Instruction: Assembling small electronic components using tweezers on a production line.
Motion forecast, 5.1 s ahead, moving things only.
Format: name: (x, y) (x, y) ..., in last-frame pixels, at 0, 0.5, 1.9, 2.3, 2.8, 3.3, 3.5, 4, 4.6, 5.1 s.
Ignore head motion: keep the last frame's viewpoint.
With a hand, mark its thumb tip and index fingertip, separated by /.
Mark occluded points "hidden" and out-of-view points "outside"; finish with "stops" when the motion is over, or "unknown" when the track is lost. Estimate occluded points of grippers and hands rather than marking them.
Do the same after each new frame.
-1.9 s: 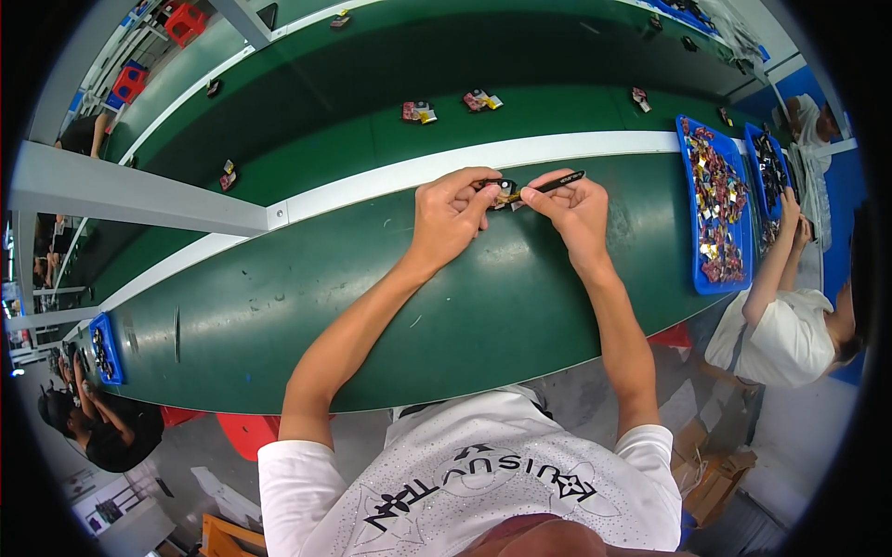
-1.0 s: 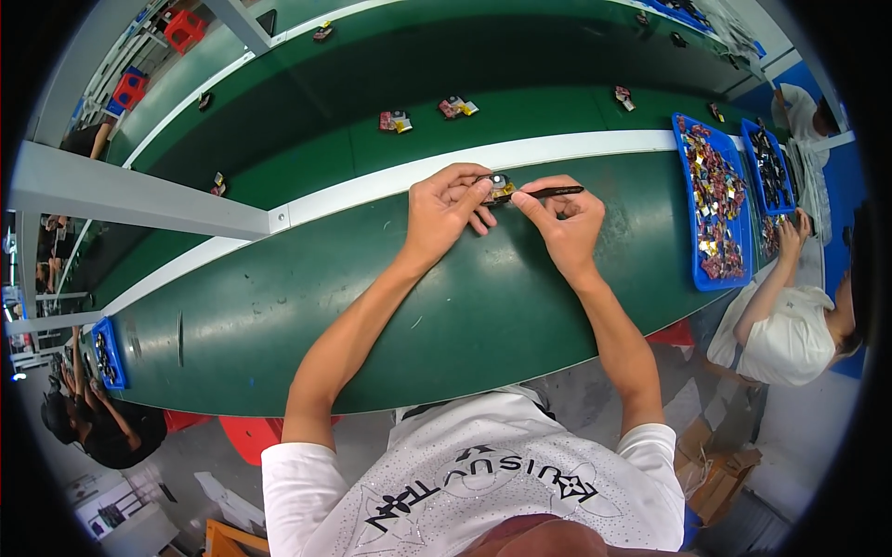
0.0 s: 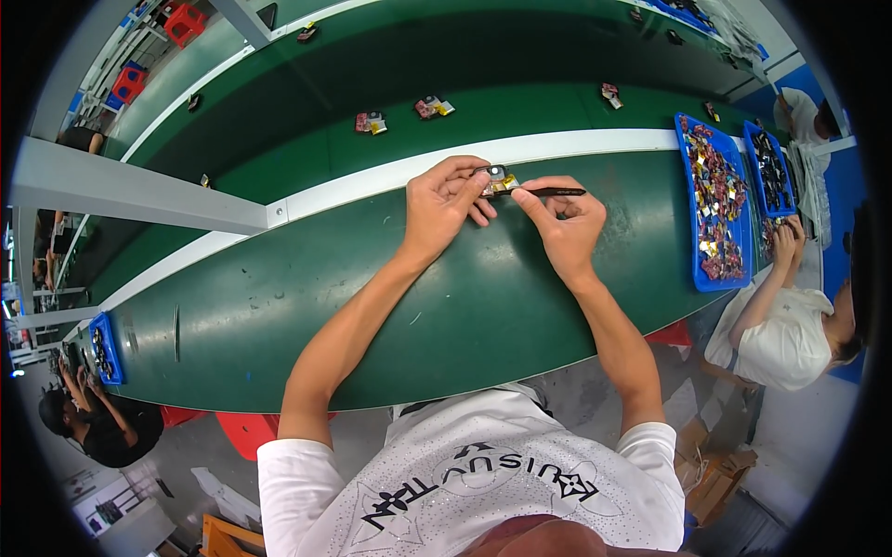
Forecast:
black tweezers: (548, 192) (553, 186) (576, 190) (607, 164) (592, 177) (587, 178) (585, 176) (578, 183) (575, 181) (576, 177)
small circuit module with battery: (498, 180) (510, 179) (561, 166) (534, 89) (512, 93) stops
small circuit module with battery: (433, 107) (433, 107) (433, 107) (433, 107) (411, 115) (485, 130) (528, 173) (538, 172) stops
left hand: (485, 176)/(488, 166) (492, 174)/(495, 167) (524, 163)/(522, 155) (482, 70)/(469, 65) (392, 106)/(380, 117) (456, 113)/(448, 116) (504, 157)/(497, 159) (522, 167)/(514, 169) stops
right hand: (520, 190)/(525, 187) (529, 189)/(535, 186) (559, 189)/(564, 184) (595, 163)/(602, 158) (573, 177)/(585, 168) (569, 182)/(576, 171) (566, 181)/(571, 171) (559, 185)/(566, 179) (554, 183)/(562, 176) (555, 179)/(560, 172)

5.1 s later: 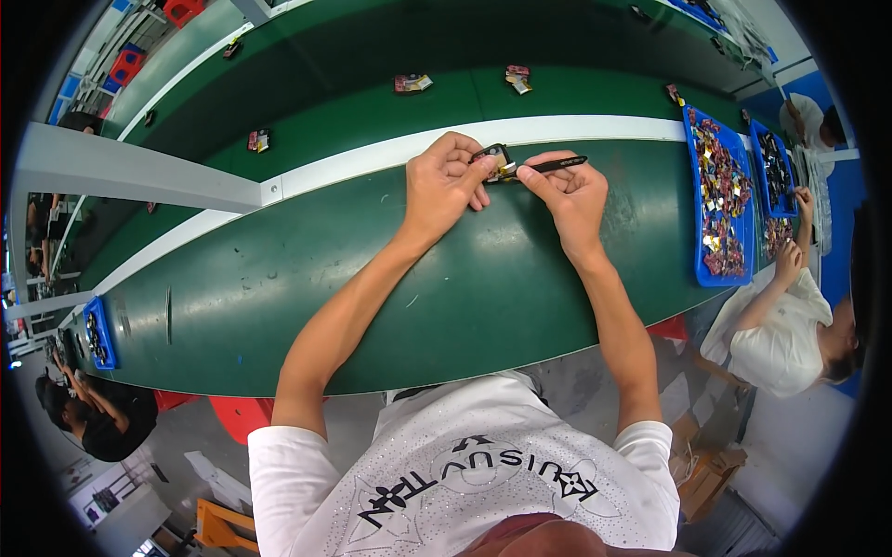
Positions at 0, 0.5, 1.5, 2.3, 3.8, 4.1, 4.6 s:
black tweezers: (548, 166) (547, 165) (547, 178) (549, 174) (555, 186) (559, 188) (565, 180)
small circuit module with battery: (498, 164) (497, 163) (500, 170) (510, 166) (537, 164) (549, 162) (551, 166)
left hand: (490, 160)/(483, 157) (489, 161)/(482, 157) (490, 160)/(492, 157) (493, 157)/(495, 155) (505, 157)/(508, 156) (509, 158)/(510, 155) (503, 150)/(499, 144)
right hand: (524, 168)/(530, 161) (524, 168)/(528, 161) (517, 180)/(525, 172) (524, 177)/(532, 170) (530, 184)/(537, 178) (535, 183)/(540, 179) (543, 175)/(550, 171)

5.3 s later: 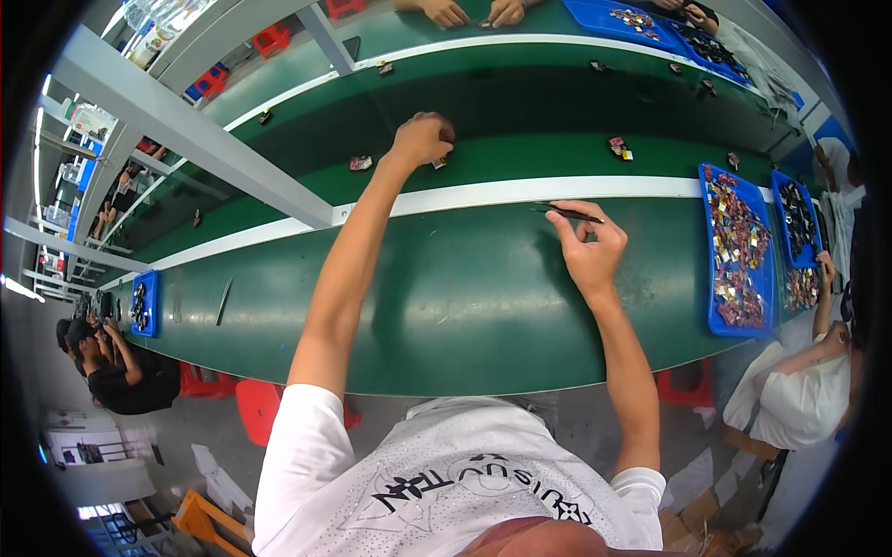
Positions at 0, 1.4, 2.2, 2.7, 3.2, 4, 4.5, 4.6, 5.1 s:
small circuit module with battery: (445, 132) (372, 151) stops
small circuit module with battery: (439, 160) (520, 192) (525, 191) (527, 191) (525, 185) (532, 189) (533, 191) (537, 193) (541, 195)
left hand: (445, 143)/(446, 136) (519, 198)/(518, 195) (521, 197)/(521, 190) (521, 196)/(521, 192) (520, 194)/(518, 184) (523, 197)/(522, 189) (525, 199)/(524, 190) stops

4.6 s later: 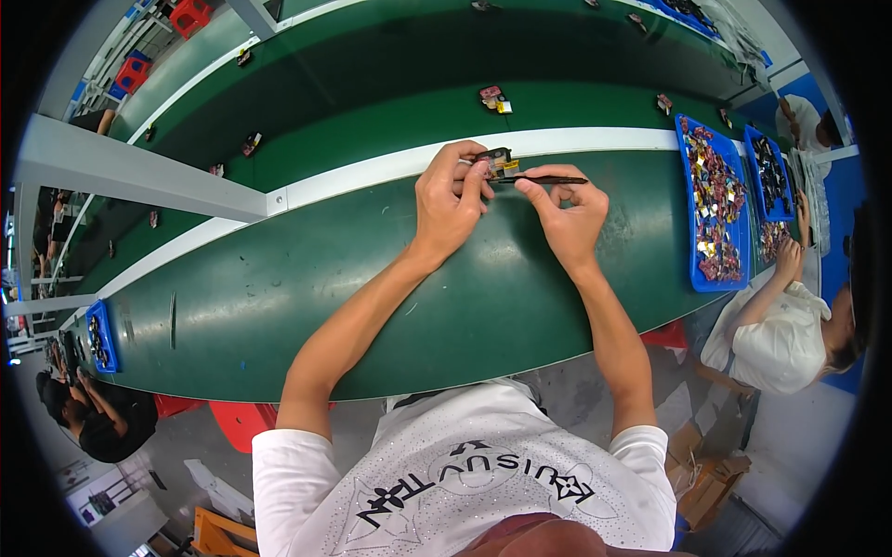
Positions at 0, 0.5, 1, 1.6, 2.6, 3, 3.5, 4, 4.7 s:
small circuit module with battery: (500, 166) (508, 168) (508, 163) (523, 169) (532, 167) (525, 168) (528, 168) (534, 173) (532, 189)
left hand: (483, 164)/(483, 152) (487, 167)/(485, 154) (486, 163)/(485, 152) (496, 171)/(496, 157) (501, 165)/(502, 161) (497, 164)/(497, 159) (498, 165)/(500, 160) (501, 166)/(503, 165) (501, 168)/(495, 162)

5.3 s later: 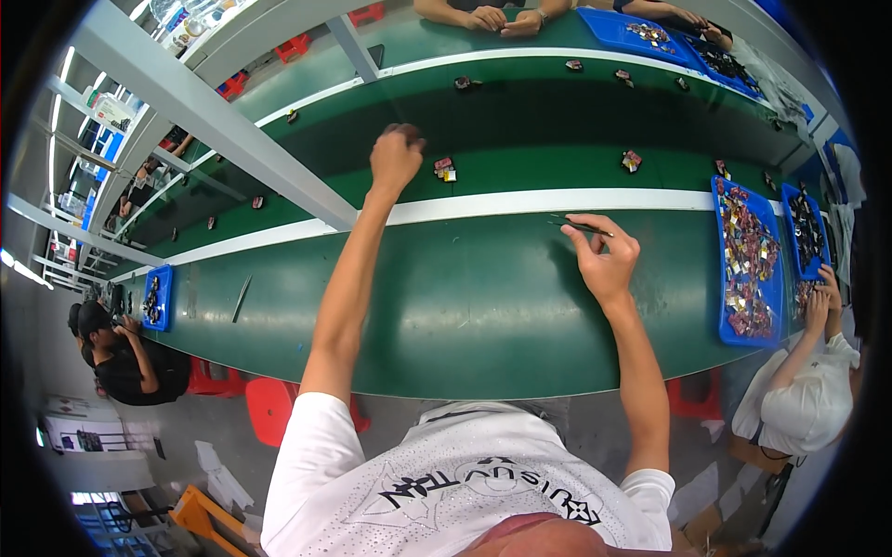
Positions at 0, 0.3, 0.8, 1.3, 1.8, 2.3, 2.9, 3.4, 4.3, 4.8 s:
black tweezers: (583, 227) (581, 226) (594, 221) (597, 224) (591, 225) (592, 223) (598, 226) (607, 228) (622, 227) (627, 233)
small circuit module with battery: (414, 136) (394, 147) (360, 167) stops
small circuit module with battery: (445, 170) (438, 172) (538, 205) (558, 216) (551, 215) (551, 215) (558, 220) (574, 221) (595, 220) (607, 216)
left hand: (421, 137)/(415, 132) (439, 161)/(435, 159) (527, 196)/(528, 195) (551, 214)/(551, 213) (546, 214)/(547, 212) (546, 213)/(547, 211) (550, 212)/(554, 217) (565, 216)/(567, 219) (580, 215)/(584, 217) (588, 210)/(592, 213)
right hand: (569, 226)/(576, 215) (567, 226)/(575, 215) (576, 224)/(582, 219) (577, 225)/(583, 222) (572, 227)/(578, 223) (574, 225)/(577, 219) (576, 228)/(582, 226) (584, 232)/(590, 228) (600, 231)/(607, 225) (608, 234)/(614, 228)

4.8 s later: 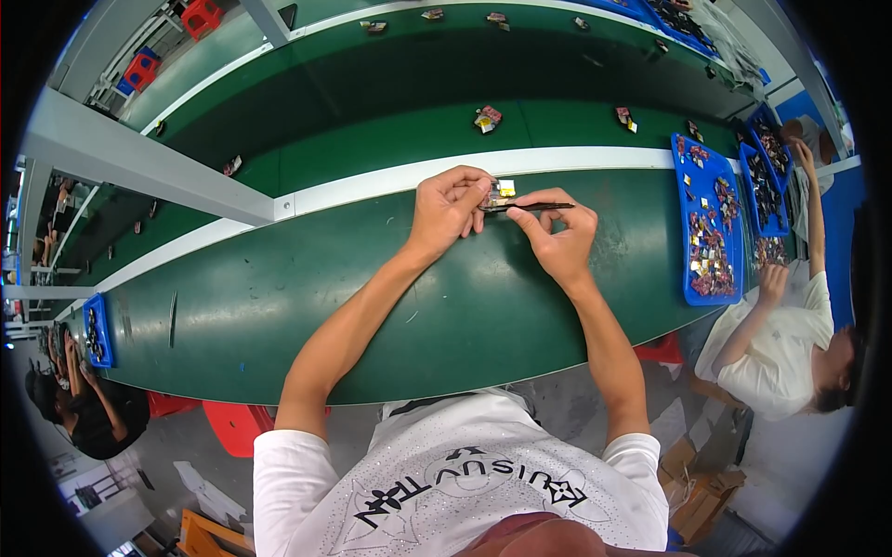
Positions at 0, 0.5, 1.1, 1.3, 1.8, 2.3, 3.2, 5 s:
black tweezers: (537, 206) (547, 215) (545, 213) (563, 196) (565, 189) (564, 191) (558, 195) (582, 190)
small circuit module with battery: (499, 194) (516, 193) (523, 194) (511, 173) (359, 95) hidden hidden (327, 126)
small circuit module with battery: (486, 120) (486, 120) (486, 120) (486, 120) (486, 120) (486, 120) (486, 120) (562, 178)
left hand: (486, 182)/(493, 183) (502, 186)/(506, 186) (511, 191)/(510, 185) (492, 171)/(492, 166) (398, 103)/(368, 90) (411, 125)/(389, 113) (394, 118)/(380, 124) (524, 178)/(524, 177)
right hand: (512, 209)/(520, 202) (524, 211)/(530, 209) (528, 208)/(533, 205) (542, 195)/(548, 189) (547, 189)/(555, 182) (548, 191)/(555, 184) (543, 197)/(549, 193) (561, 191)/(567, 187)

